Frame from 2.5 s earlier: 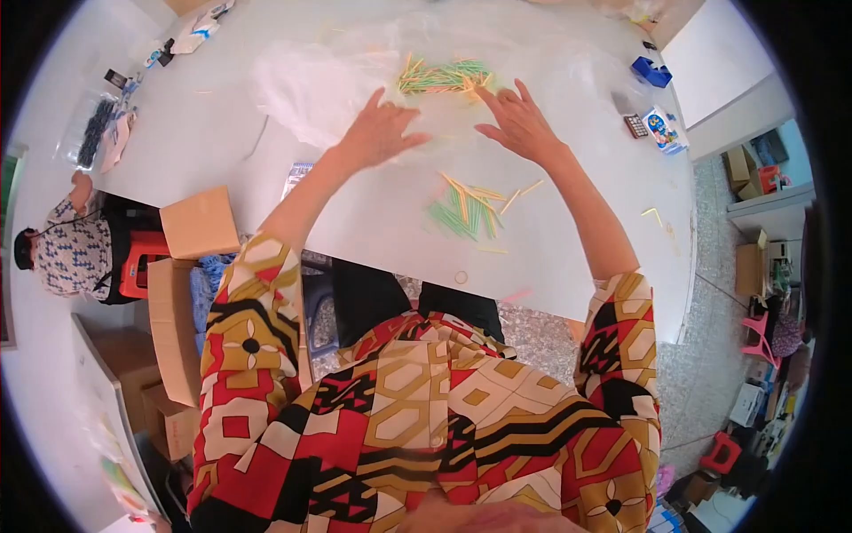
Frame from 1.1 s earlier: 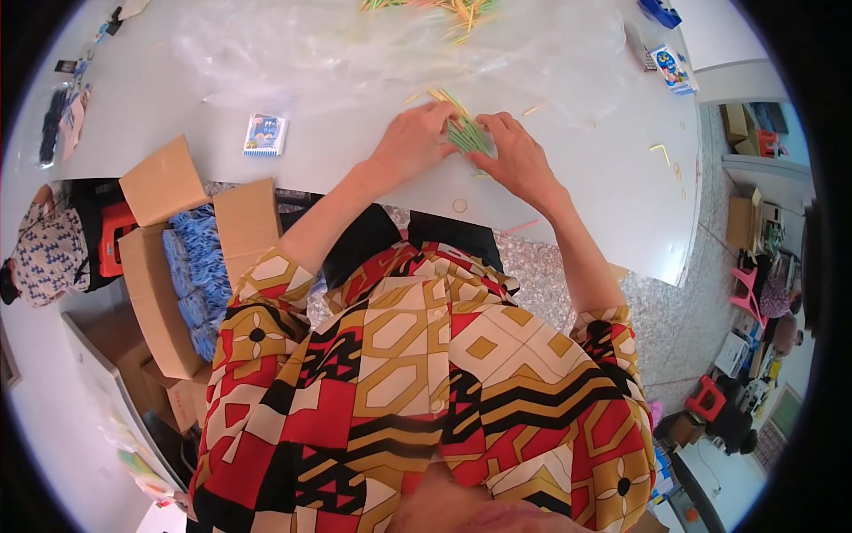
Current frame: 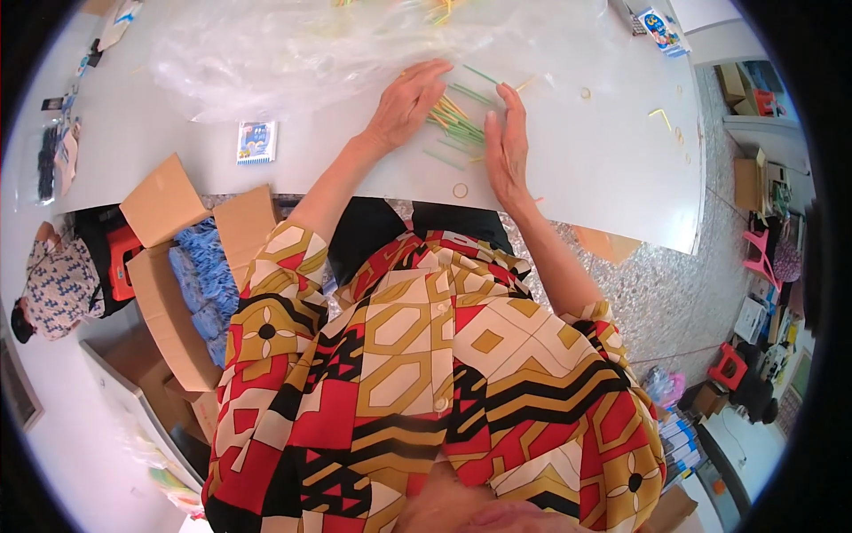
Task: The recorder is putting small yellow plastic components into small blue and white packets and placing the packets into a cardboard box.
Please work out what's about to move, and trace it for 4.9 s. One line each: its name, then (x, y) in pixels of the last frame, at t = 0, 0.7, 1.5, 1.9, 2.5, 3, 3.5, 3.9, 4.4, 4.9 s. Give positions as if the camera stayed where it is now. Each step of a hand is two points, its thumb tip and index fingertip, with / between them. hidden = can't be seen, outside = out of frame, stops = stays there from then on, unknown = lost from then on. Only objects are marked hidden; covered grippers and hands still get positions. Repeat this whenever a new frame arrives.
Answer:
bunch of green and yellow sticks: (458, 123) (453, 119) (455, 122) (457, 128) (455, 122) (453, 111) (441, 116) (416, 123) (433, 124) (491, 79)
left hand: (444, 92)/(449, 71) (437, 191)/(431, 118) (460, 168)/(442, 83) (443, 151)/(451, 104) (438, 141)/(441, 102) (437, 121)/(440, 107) (397, 159)/(388, 110) (396, 145)/(393, 114) (407, 149)/(405, 124) (402, 150)/(402, 126)
right hand: (491, 115)/(502, 88) (495, 143)/(490, 109) (477, 129)/(453, 80) (478, 141)/(458, 98) (478, 134)/(457, 100) (463, 122)/(452, 100) (465, 120)/(454, 96) (448, 120)/(435, 107) (468, 124)/(451, 112) (480, 85)/(471, 81)

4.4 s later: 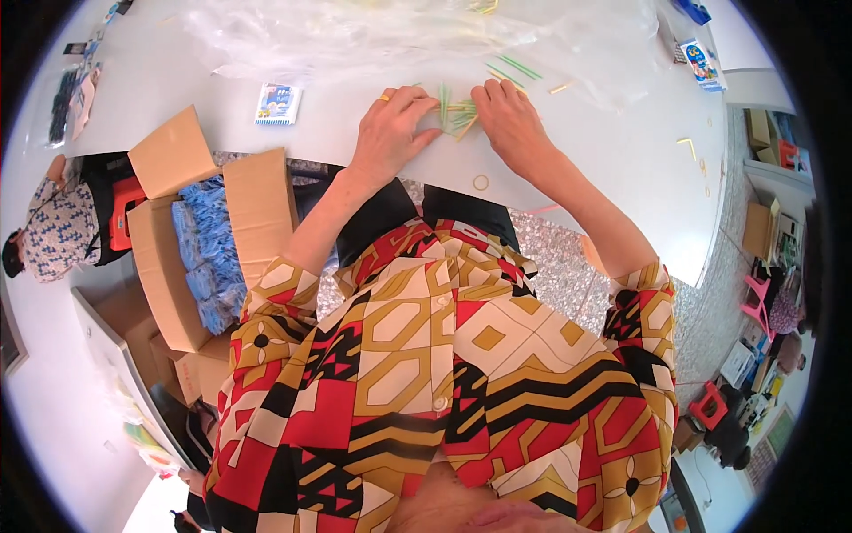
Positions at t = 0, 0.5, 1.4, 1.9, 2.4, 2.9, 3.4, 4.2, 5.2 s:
bunch of green and yellow sticks: (462, 112) (530, 77) (509, 107) (576, 85) (571, 90) (557, 88) (554, 91) (465, 89) (604, 77)
small blue and white packet: (277, 104) (277, 104) (277, 104) (277, 104) (277, 104) (283, 99) (287, 94) (354, 129) (459, 129)
left hand: (432, 133)/(434, 107) (426, 133)/(430, 109) (517, 81)/(529, 81) (474, 84)/(479, 72) (325, 101)/(315, 86) (292, 105)/(258, 100) (277, 93)/(265, 102) (318, 143)/(321, 140) (459, 144)/(445, 143)
right hand: (497, 118)/(482, 103) (517, 80)/(508, 75) (486, 103)/(483, 94) (550, 59)/(540, 66) (545, 68)/(539, 74) (529, 69)/(525, 77) (522, 77)/(521, 82) (415, 96)/(403, 91) (578, 21)/(540, 22)

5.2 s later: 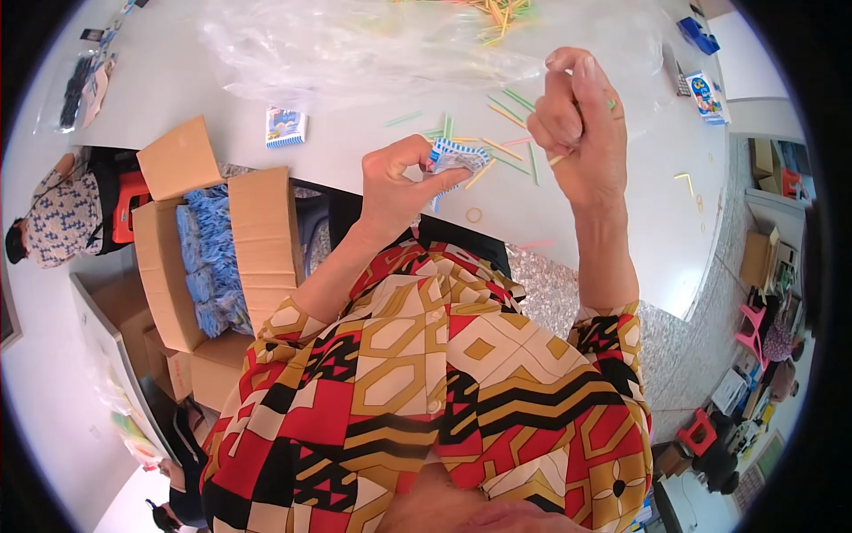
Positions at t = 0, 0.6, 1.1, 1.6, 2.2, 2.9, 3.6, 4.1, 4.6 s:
bunch of green and yellow sticks: (592, 117) (525, 125) (538, 135) (550, 153) (554, 155) (544, 152) (564, 172) (546, 162) (543, 160)
small blue and white packet: (455, 160) (479, 175) (488, 190) (504, 193) (505, 191) (480, 270) (486, 211) (498, 202) (498, 194)
left hand: (455, 173)/(442, 172) (481, 189)/(461, 184) (493, 201)/(484, 191) (505, 206)/(495, 197) (508, 201)/(500, 195) (482, 280)/(493, 273) (481, 204)/(477, 201) (496, 205)/(486, 200) (500, 203)/(483, 200)
right hand: (572, 63)/(536, 63) (507, 64)/(471, 89) (525, 83)/(472, 108) (569, 83)/(514, 100) (571, 87)/(524, 102) (558, 92)/(524, 101) (602, 98)/(542, 105) (553, 90)/(504, 108) (534, 102)/(486, 116)

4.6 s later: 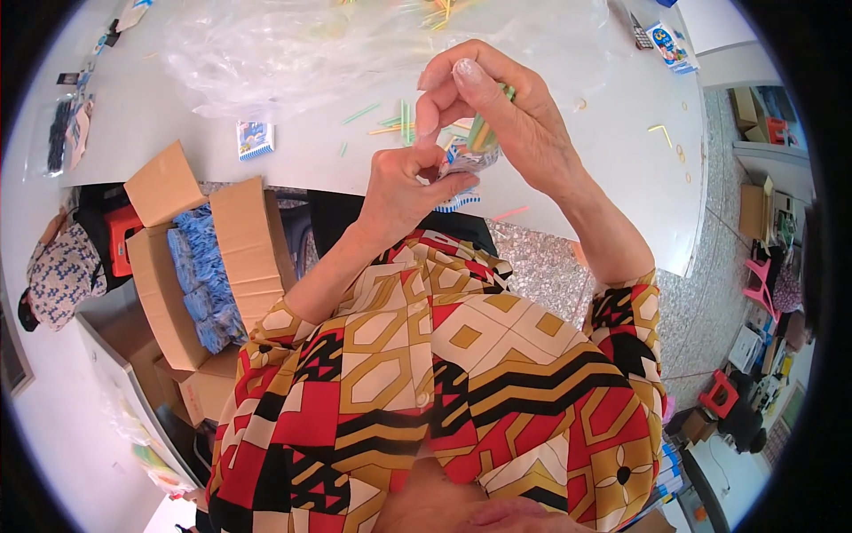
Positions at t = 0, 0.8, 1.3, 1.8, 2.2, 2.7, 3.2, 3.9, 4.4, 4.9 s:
bunch of green and yellow sticks: (487, 123) (492, 100) (489, 97) (482, 101) (472, 108) (475, 87) (449, 109) (441, 96) (396, 104) (409, 125)
small blue and white packet: (463, 171) (467, 155) (468, 153) (465, 145) (466, 131) (467, 100) (449, 105) (442, 84) (394, 91) (401, 129)
left hand: (467, 180)/(450, 179) (473, 164)/(453, 171) (474, 159)/(458, 165) (475, 150)/(460, 156) (472, 137)/(458, 142) (460, 93)/(472, 98) (419, 73)/(453, 79) (398, 81)/(419, 75) (395, 107)/(394, 94) (394, 142)/(392, 125)
right hand: (464, 66)/(424, 91) (472, 35)/(436, 61) (474, 33)/(435, 58) (463, 42)/(427, 72) (449, 51)/(429, 85) (478, 22)/(443, 55) (468, 51)/(428, 42) (467, 73)/(463, 72) (493, 94)/(487, 88) (495, 110)/(492, 106)

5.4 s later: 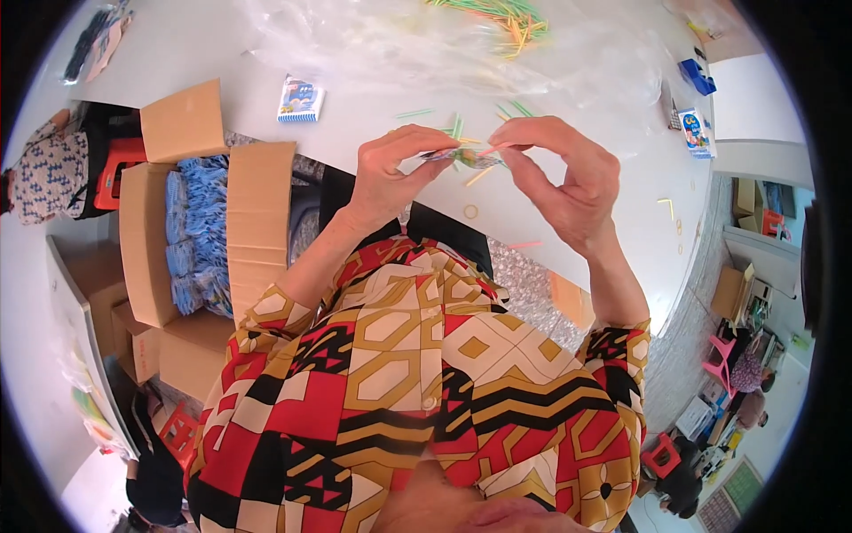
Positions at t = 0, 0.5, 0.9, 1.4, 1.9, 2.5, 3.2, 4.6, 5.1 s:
bunch of green and yellow sticks: (469, 157) hidden hidden hidden (214, 246) hidden hidden hidden hidden
small blue and white packet: (461, 156) (465, 154) (466, 149) (461, 141) (205, 243) (192, 289) hidden hidden hidden
left hand: (442, 162)/(453, 143) (443, 162)/(449, 147) (448, 161)/(449, 147) (444, 164)/(442, 146) (206, 244)/(196, 237) (179, 295)/(177, 291) (186, 295)/(181, 289) (282, 87)/(272, 89) (289, 118)/(290, 127)
right hand: (511, 155)/(506, 135) (500, 145)/(486, 132) (504, 130)/(489, 120) (477, 128)/(454, 108) (465, 131)/(446, 117) (483, 147)/(470, 139) (468, 156)/(459, 145) (460, 186)/(448, 174) (453, 136)/(444, 112)

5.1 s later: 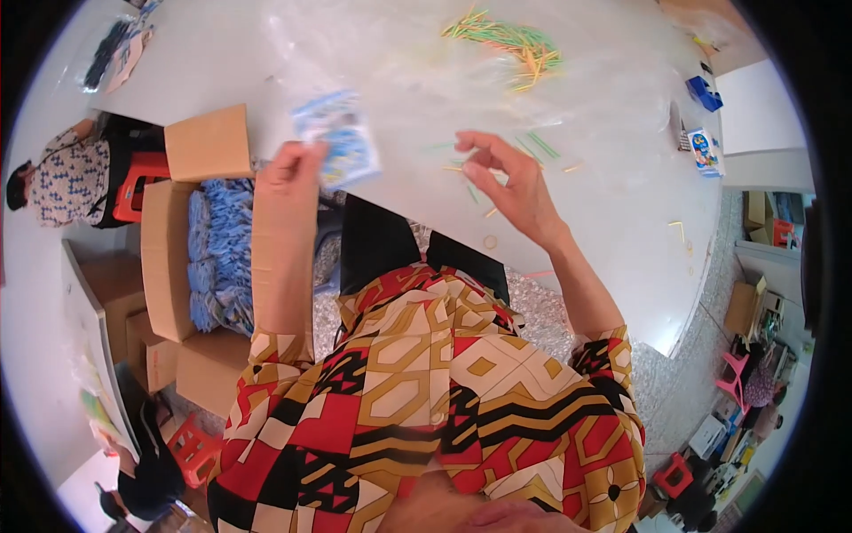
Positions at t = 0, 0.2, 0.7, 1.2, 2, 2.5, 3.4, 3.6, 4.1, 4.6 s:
small blue and white packet: (335, 139) (421, 173) (457, 192) (469, 202) (461, 209) (434, 210) (425, 206) stops
small bunch of green and yellow sticks: (490, 163) (490, 163) (490, 163) (490, 163) (490, 163) (490, 163) (484, 169) (477, 164) (472, 161) (463, 169)
left hand: (314, 148)/(315, 158) (399, 172)/(395, 181) (444, 192)/(450, 186) (461, 211)/(459, 204) (459, 216)/(436, 216) (435, 216)/(410, 216) (431, 213)/(408, 215) stops
right hand: (469, 169)/(460, 146) (456, 158)/(447, 146) (475, 181)/(470, 168) (477, 188)/(484, 188) (506, 214)/(510, 179) (547, 167)/(548, 154) (497, 160)/(505, 153) (483, 158)/(490, 149) (481, 168)/(484, 149) (474, 174)/(465, 161)

